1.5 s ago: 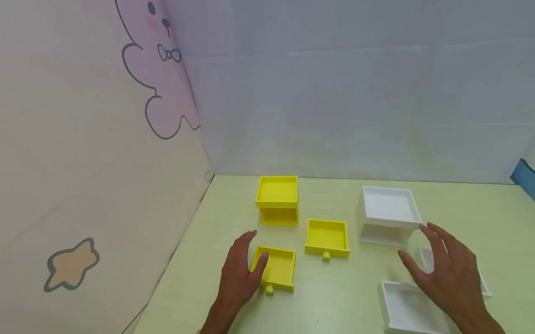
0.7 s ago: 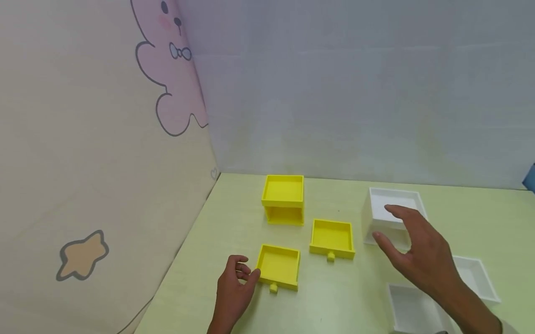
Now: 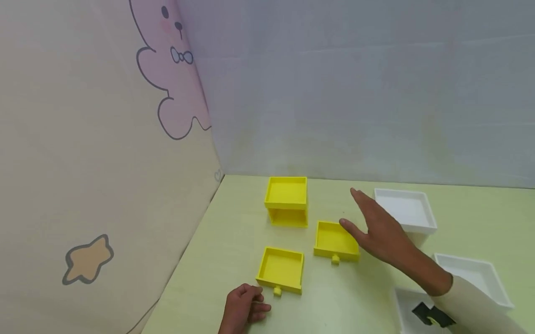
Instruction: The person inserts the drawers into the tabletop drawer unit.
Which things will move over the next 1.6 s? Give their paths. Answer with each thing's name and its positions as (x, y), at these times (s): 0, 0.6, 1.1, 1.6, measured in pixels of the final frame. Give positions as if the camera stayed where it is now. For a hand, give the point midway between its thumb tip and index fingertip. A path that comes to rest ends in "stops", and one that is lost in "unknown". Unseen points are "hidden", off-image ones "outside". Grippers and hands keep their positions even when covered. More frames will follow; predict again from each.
left hand: (259, 291) (269, 294) (275, 293) (276, 291)
right hand: (346, 206) (313, 198) (299, 184) (299, 187)

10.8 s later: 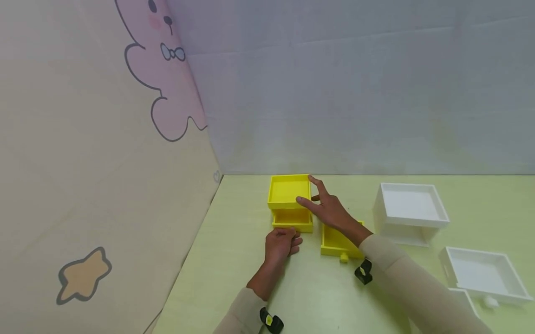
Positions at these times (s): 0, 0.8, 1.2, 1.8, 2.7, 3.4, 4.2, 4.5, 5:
left hand: (292, 231) (292, 224) (291, 224) (291, 225) (304, 248) (342, 267) (349, 261) stops

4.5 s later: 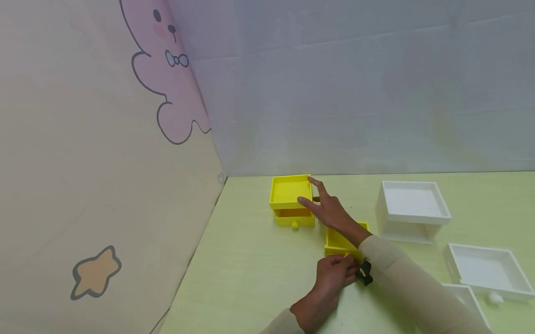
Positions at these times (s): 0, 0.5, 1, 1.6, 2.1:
yellow drawer with knob: (345, 240) (343, 241) (333, 240) (320, 236) (318, 236)
left hand: (353, 258) (352, 259) (339, 260) (324, 254) (322, 254)

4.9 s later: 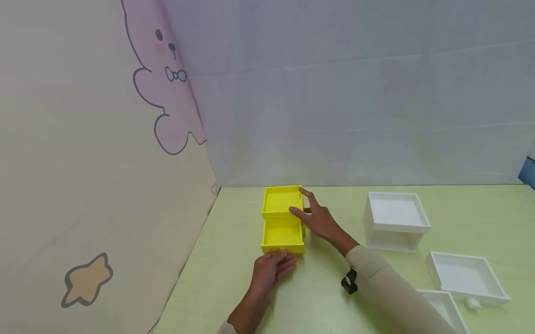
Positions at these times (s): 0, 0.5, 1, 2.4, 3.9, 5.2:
yellow drawer with knob: (283, 235) (284, 232) (284, 230) (284, 226) stops
left hand: (286, 252) (286, 250) (285, 246) (285, 237) (286, 222) (338, 229)
right hand: (295, 198) (295, 198) (295, 198) (295, 198) (295, 198) (327, 209)

